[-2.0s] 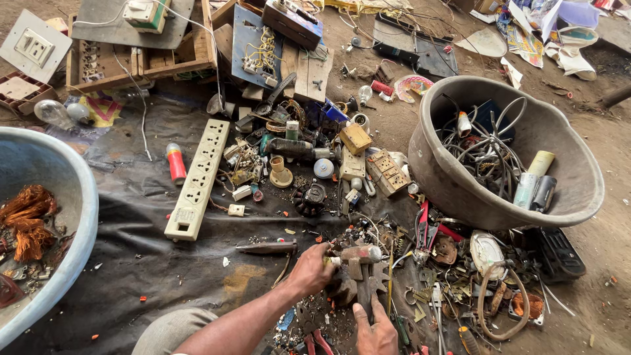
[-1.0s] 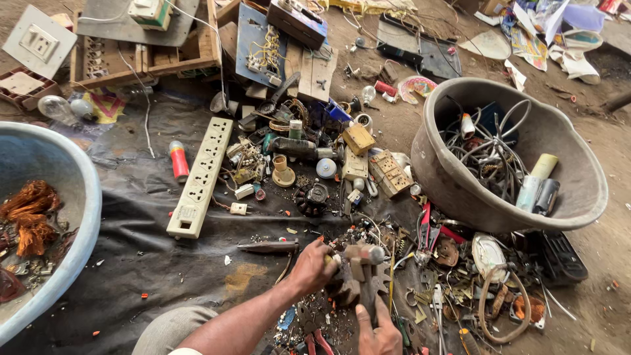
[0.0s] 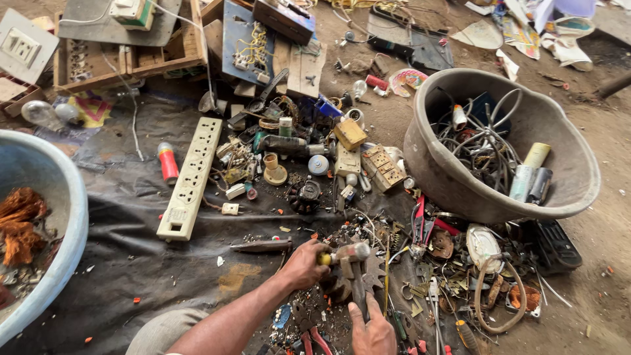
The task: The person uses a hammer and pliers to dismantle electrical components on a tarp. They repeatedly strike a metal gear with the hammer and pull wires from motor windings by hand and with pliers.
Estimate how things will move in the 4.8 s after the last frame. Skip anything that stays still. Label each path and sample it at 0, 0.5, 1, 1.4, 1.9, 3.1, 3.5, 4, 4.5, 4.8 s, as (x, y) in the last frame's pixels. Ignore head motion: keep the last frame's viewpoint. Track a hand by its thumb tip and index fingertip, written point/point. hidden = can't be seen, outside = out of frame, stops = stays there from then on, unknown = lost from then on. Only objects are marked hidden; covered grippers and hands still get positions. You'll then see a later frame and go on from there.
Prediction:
hammer: (356, 275) (363, 274) (364, 271) (356, 274) (364, 275) (367, 271) (356, 279) (369, 273) (364, 273) (363, 274)
left hand: (328, 271)/(329, 251) (331, 268)/(329, 252) (333, 258)/(328, 260) (331, 276)/(324, 260) (332, 269)/(326, 260) (326, 267)/(329, 253) (322, 265)/(328, 253) (335, 265)/(326, 254) stops

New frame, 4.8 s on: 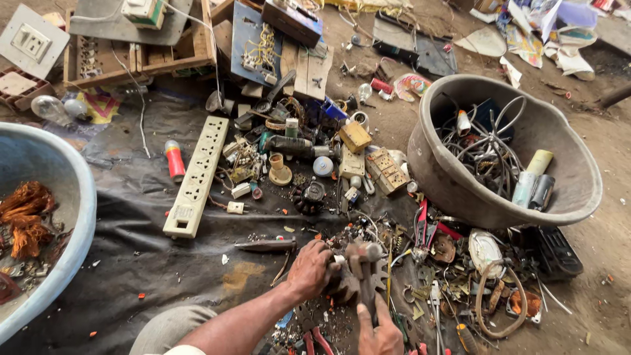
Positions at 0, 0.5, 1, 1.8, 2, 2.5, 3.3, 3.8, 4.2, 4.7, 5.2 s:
hammer: (366, 275) (375, 280) (380, 275) (369, 283) (369, 278) (371, 278) (374, 283) (371, 281) (370, 283) (374, 283) (377, 288)
small yellow light bulb: (333, 259) hidden hidden hidden hidden (324, 257) (223, 173) (33, 120) stops
beige bulb holder: (279, 172) (279, 172) (279, 172) (279, 172) (279, 172) (279, 172) (279, 172) (279, 172) (279, 172) (289, 176) (270, 195)
left hand: (337, 266)/(332, 257) (329, 274)/(330, 258) (337, 274)/(334, 253) (330, 238)/(336, 248) (344, 262)/(345, 265) (315, 261)/(325, 241) (236, 172)/(222, 166) (230, 163)/(221, 158) (322, 207)/(312, 176) (281, 166)/(282, 161) (271, 199)/(262, 180)
right hand: (362, 306)/(378, 294) (370, 302)/(366, 298) (373, 308)/(389, 295) (357, 308)/(369, 302) (359, 294)/(380, 278) (345, 290)/(343, 286) (356, 322)/(387, 296) (349, 320)/(381, 294) (347, 321)/(380, 295) (349, 321)/(381, 296) (351, 322)/(384, 297)

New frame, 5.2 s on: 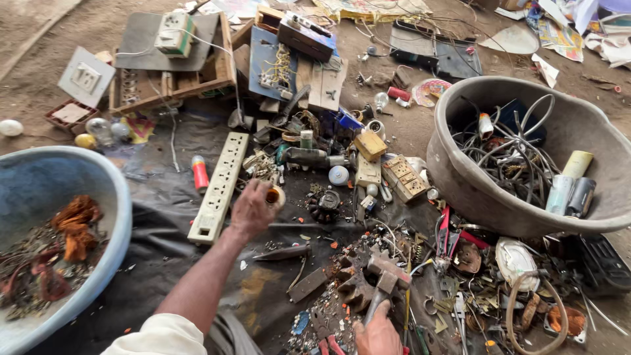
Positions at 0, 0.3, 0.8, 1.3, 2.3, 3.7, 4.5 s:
beige bulb holder: (274, 197) (251, 181) (239, 185) stops
small round pinkish-white electrical part: (269, 201) (269, 201) (278, 191) (309, 227) (335, 257) (304, 245) hidden
left hand: (278, 203)/(269, 185) (251, 192)/(236, 183) (279, 197)/(278, 192) (301, 227)/(309, 231) (330, 262)/(340, 253) (312, 250)/(308, 237) (318, 251)/(314, 241)
right hand: (359, 325)/(393, 301) (359, 327)/(396, 304) (356, 320)/(392, 298) (356, 314)/(388, 294) (345, 268)/(347, 245) (404, 239)/(407, 224) (406, 246)/(410, 233)

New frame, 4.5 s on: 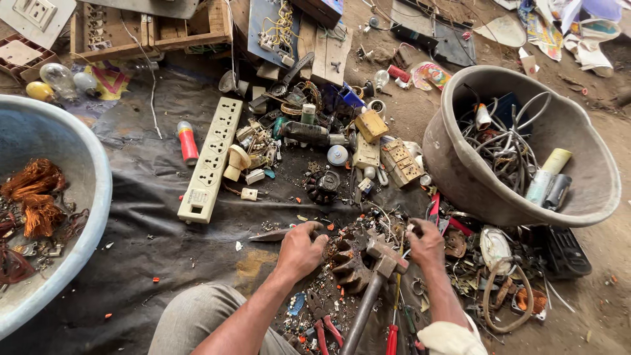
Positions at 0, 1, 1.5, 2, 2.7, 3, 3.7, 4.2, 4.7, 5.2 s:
small round pinkish-white electrical part: hidden (347, 261) (336, 243) (326, 225) (345, 238) (344, 237) (336, 235) stops
red-handled pliers: (322, 321) (322, 321) (322, 321) (330, 326) (339, 286) (343, 284) stops
left hand: (327, 237)/(321, 226) (349, 254)/(351, 263) (341, 236)/(335, 231) (328, 222)/(328, 236) (345, 237)/(346, 231) (344, 234)/(344, 232) (337, 233)/(336, 226) stops
right hand: (408, 232)/(411, 219) (346, 273)/(345, 265) (334, 296)/(340, 287) (333, 343)/(348, 335) (332, 316)/(325, 293) (331, 306)/(325, 289) (321, 292)/(326, 303) (325, 294)/(319, 296) stops

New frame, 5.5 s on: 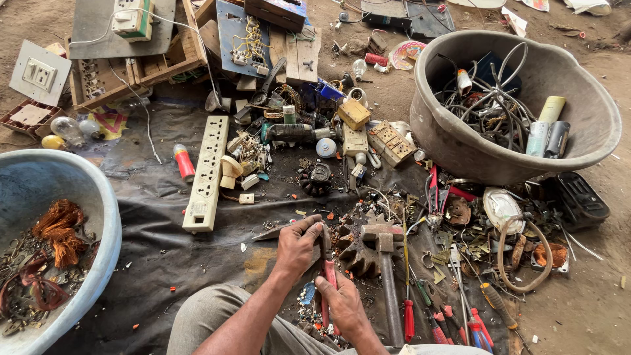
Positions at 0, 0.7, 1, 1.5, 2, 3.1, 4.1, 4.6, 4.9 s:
small round pinkish-white electrical part: (320, 226) (317, 224) (321, 225) (322, 227) (319, 229) (319, 226) (321, 223) (274, 207) (309, 218)
red-handled pliers: (328, 265) (331, 266) (329, 266) (337, 259) (331, 267) (329, 265) (329, 263) (322, 281) (327, 266)
left hand: (319, 226)/(322, 218) (315, 223)/(322, 214) (321, 226)/(325, 217) (322, 228)/(322, 216) (320, 228)/(328, 217) (318, 225)/(326, 223) (313, 220)/(325, 217) (277, 205)/(285, 207) (303, 213)/(312, 211)
right hand: (319, 279)/(317, 288) (322, 280)/(319, 281) (319, 281)/(320, 283) (333, 269)/(339, 271) (322, 280)/(320, 286) (316, 277)/(326, 289) (329, 277)/(324, 287) (313, 291)/(318, 291) (320, 281)/(317, 284)

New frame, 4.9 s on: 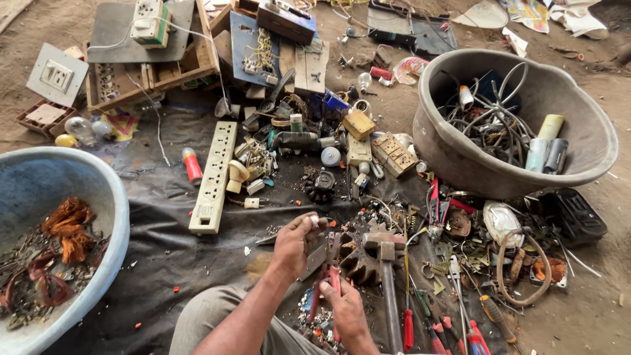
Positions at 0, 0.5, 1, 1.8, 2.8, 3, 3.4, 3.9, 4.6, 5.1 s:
small round pinkish-white electrical part: (314, 221) (320, 224) (321, 226) stops
left hand: (308, 216)/(317, 214) (319, 223)/(322, 221) (320, 224)/(323, 223) (321, 229)/(322, 226) (321, 226)/(326, 219) (325, 229)/(327, 221) (322, 232)/(321, 220) (318, 224)/(326, 217) (323, 230)/(327, 221) (323, 231)/(326, 220)
right hand: (322, 284)/(320, 287) (319, 284)/(315, 287) (318, 283)/(322, 288) (320, 277)/(325, 286) (320, 280)/(315, 290) (320, 279)/(318, 294) (333, 273)/(340, 279) (327, 277)/(320, 281) (322, 278)/(317, 286) (318, 276)/(326, 289)

